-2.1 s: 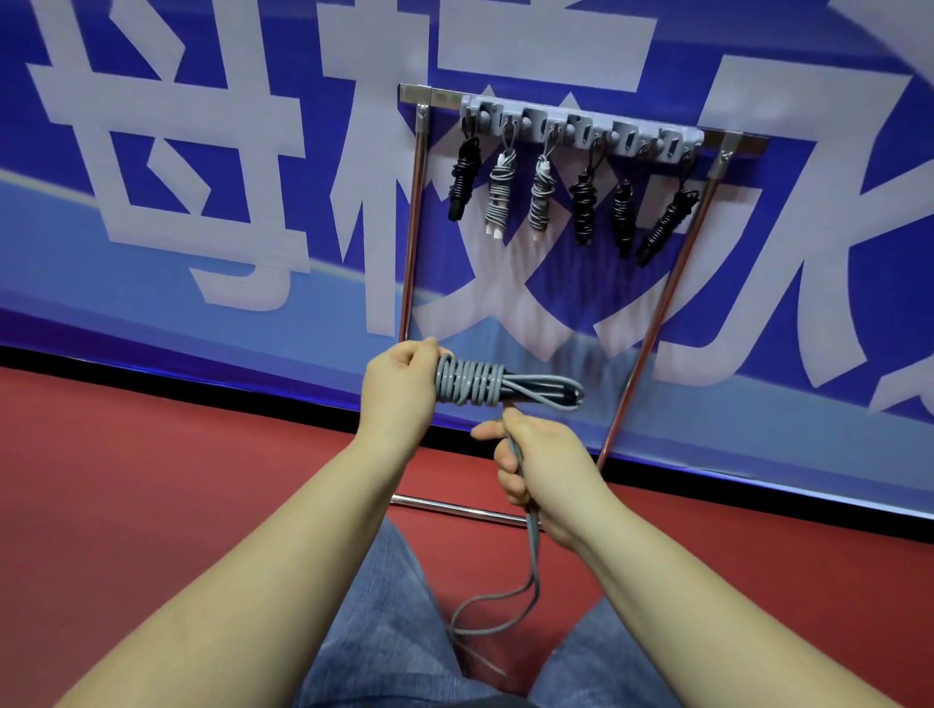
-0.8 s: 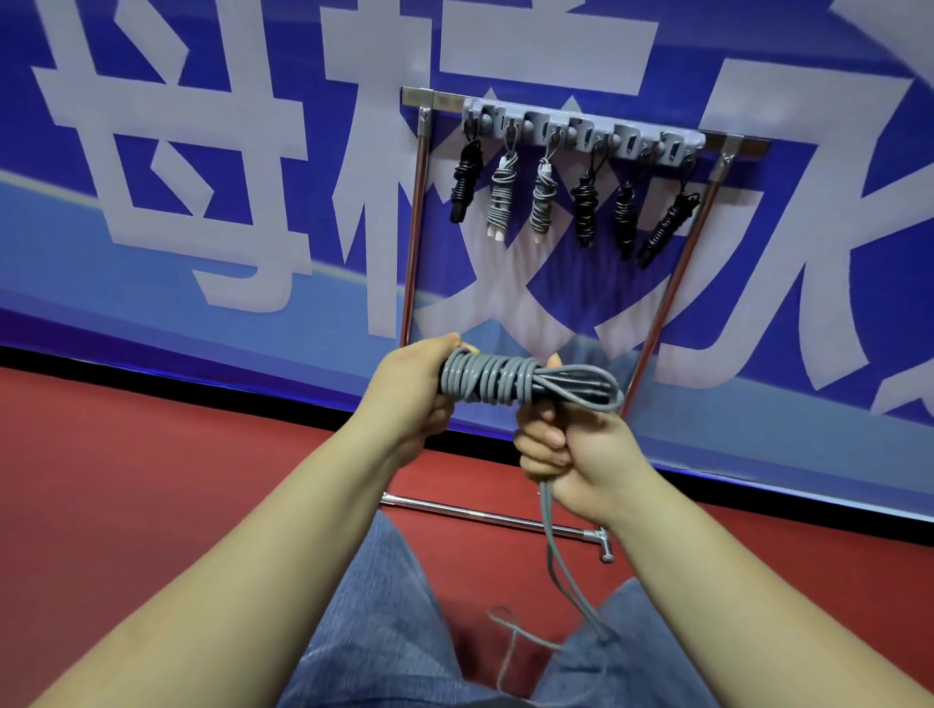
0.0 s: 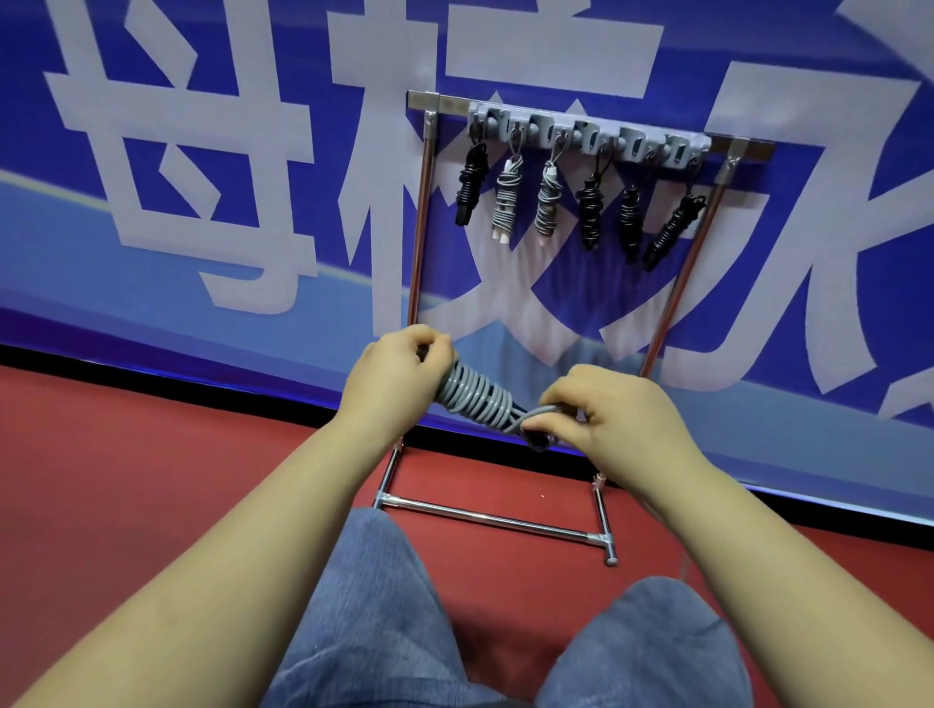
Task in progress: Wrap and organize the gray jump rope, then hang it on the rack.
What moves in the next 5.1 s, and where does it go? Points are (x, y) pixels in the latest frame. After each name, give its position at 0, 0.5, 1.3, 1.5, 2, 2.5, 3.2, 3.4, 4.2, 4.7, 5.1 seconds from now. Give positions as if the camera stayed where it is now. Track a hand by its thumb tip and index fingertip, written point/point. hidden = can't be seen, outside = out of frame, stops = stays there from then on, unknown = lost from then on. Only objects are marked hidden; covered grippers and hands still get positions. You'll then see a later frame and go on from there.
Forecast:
gray jump rope with black handles: (479, 397) (491, 399) (528, 376) (533, 375) (552, 394) (508, 401) (514, 482) (521, 469) (489, 433) (514, 472) (513, 438)
left hand: (443, 339)/(453, 364) (465, 330)/(473, 364) (494, 342)/(503, 353) (495, 349)/(509, 364) (568, 428)/(558, 414) (521, 420)/(513, 413) (502, 494)/(516, 489) (511, 487)/(523, 477) (484, 456)/(481, 448) (498, 492)/(505, 480) (510, 453)/(508, 446)
right hand: (522, 417)/(537, 413) (540, 390)/(542, 457) (562, 368)/(559, 394) (570, 359)/(584, 390) (569, 373)/(557, 388) (528, 417)/(516, 421) (509, 475)/(522, 470) (522, 451)/(526, 469) (516, 441)/(518, 454) (522, 446)/(528, 454) (526, 446)/(528, 449)

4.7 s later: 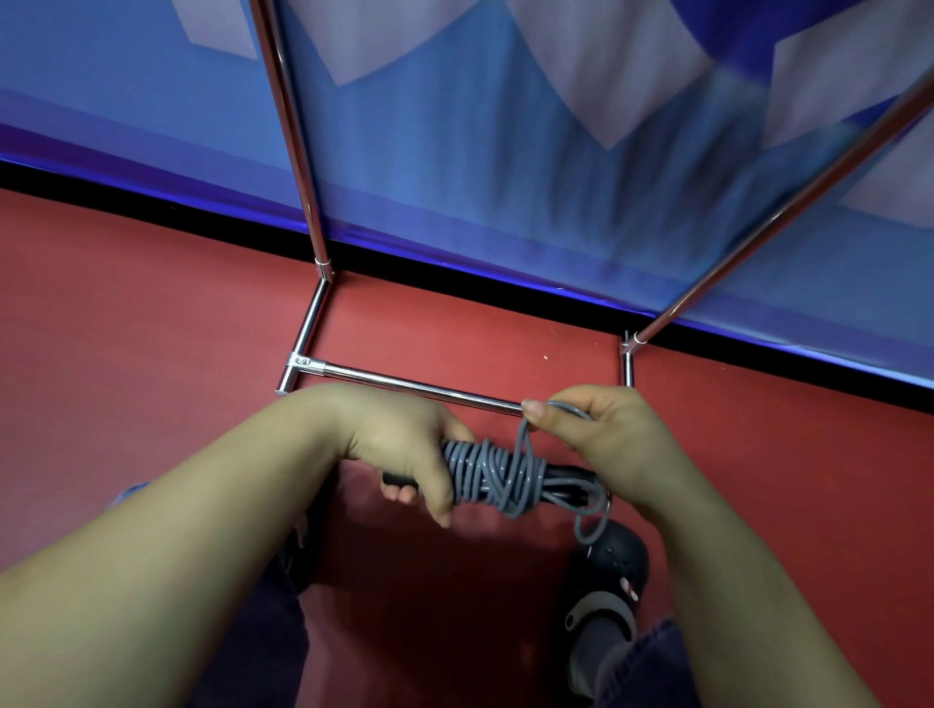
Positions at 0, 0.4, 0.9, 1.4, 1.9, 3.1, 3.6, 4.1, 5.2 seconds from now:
gray jump rope with black handles: (489, 474) (495, 382) (485, 373) (465, 414) (513, 460) (467, 421) (476, 429) (465, 409) (488, 425)
left hand: (443, 521)/(464, 492) (480, 446)/(478, 416) (483, 424)/(474, 403) (447, 457)/(443, 446) (470, 525)/(524, 524) (500, 315)/(542, 447) (511, 352)/(522, 384) (493, 328)/(505, 359) (522, 350)/(534, 379)
right hand: (516, 408)/(529, 427) (529, 385)/(533, 410) (528, 388)/(540, 437) (515, 423)/(516, 419) (574, 373)/(558, 410) (525, 357)/(534, 404) (503, 361)/(497, 389) (558, 338)/(530, 343) (556, 348)/(566, 359)

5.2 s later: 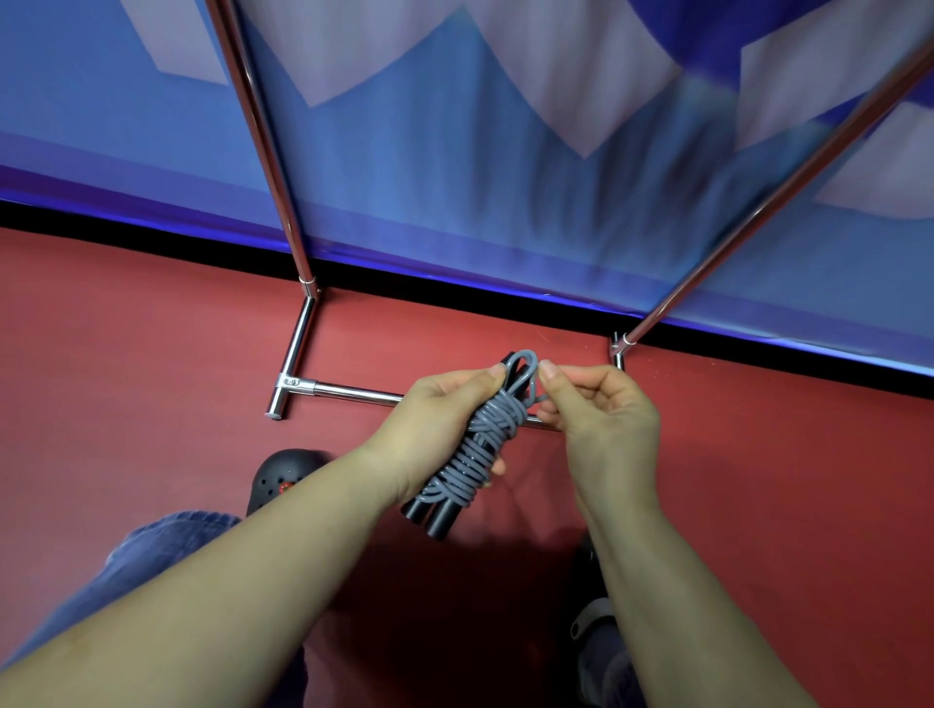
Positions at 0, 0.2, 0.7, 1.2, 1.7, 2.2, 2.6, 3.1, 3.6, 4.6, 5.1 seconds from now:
gray jump rope with black handles: (477, 445) (473, 448) (479, 405) (469, 444) (465, 455) (472, 443) (486, 438) (531, 519) hidden hidden hidden
left hand: (507, 367)/(521, 396) (511, 379)/(528, 388) (517, 405)/(523, 380) (519, 389)/(537, 378) (504, 382)/(513, 421) (500, 373)/(523, 381) (511, 360)/(534, 368) (594, 443)/(593, 480) unknown
right hand: (542, 363)/(553, 374) (533, 373)/(537, 377) (509, 386)/(535, 379) (524, 386)/(531, 364) (509, 420)/(519, 414) (510, 379)/(535, 396) (554, 365)/(552, 401) (621, 375)/(614, 402) unknown

